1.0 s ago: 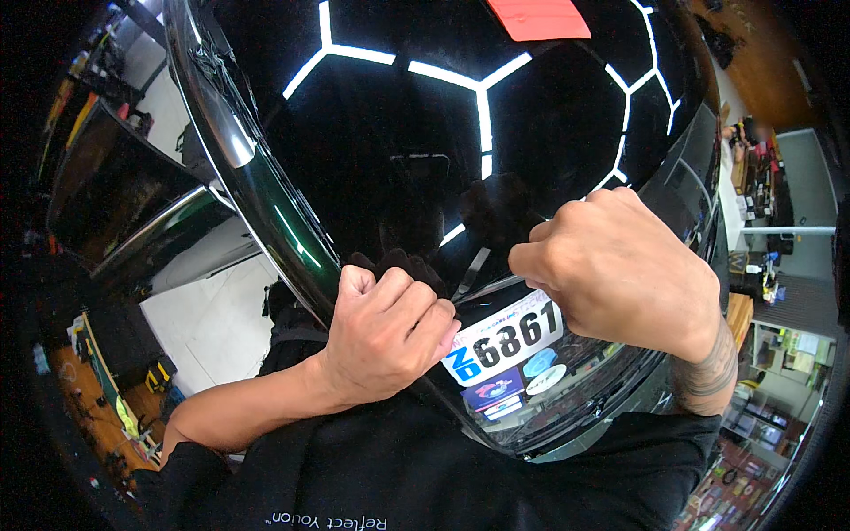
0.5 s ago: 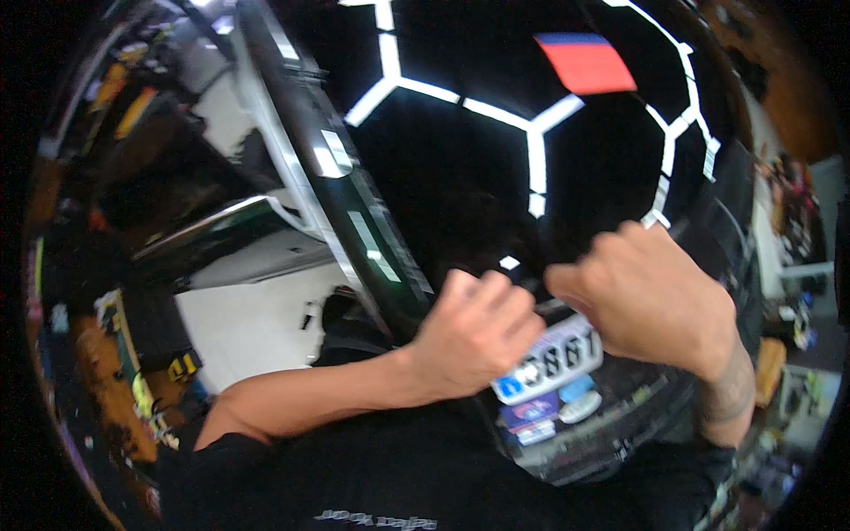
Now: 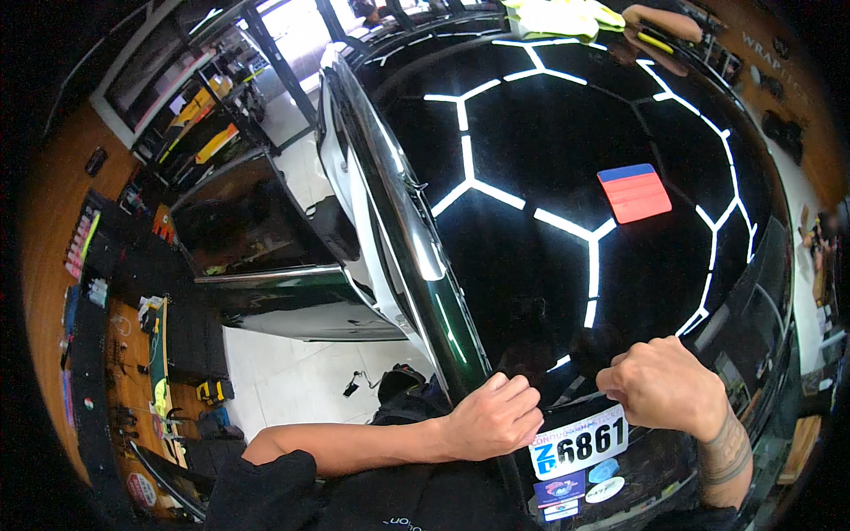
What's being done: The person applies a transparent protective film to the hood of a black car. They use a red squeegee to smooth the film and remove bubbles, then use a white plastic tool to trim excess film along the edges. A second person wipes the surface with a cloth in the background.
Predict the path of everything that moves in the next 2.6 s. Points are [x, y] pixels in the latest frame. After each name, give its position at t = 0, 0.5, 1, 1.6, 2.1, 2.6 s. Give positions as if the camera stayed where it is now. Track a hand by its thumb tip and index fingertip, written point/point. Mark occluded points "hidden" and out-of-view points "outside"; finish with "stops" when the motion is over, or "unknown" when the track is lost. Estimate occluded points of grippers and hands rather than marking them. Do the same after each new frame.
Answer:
slim silver trimming knife: [582, 398] [587, 396] [600, 390] [614, 385] [631, 379] [658, 367]
left hand: [535, 425]/[525, 420] [520, 426]/[516, 421] [520, 426]/[512, 420] [512, 429]/[511, 424] [513, 431]/[512, 426] [522, 431]/[519, 425]
right hand: [627, 401]/[618, 392] [629, 388]/[632, 390] [638, 379]/[638, 382] [652, 370]/[650, 375] [672, 369]/[667, 373] [696, 355]/[685, 357]

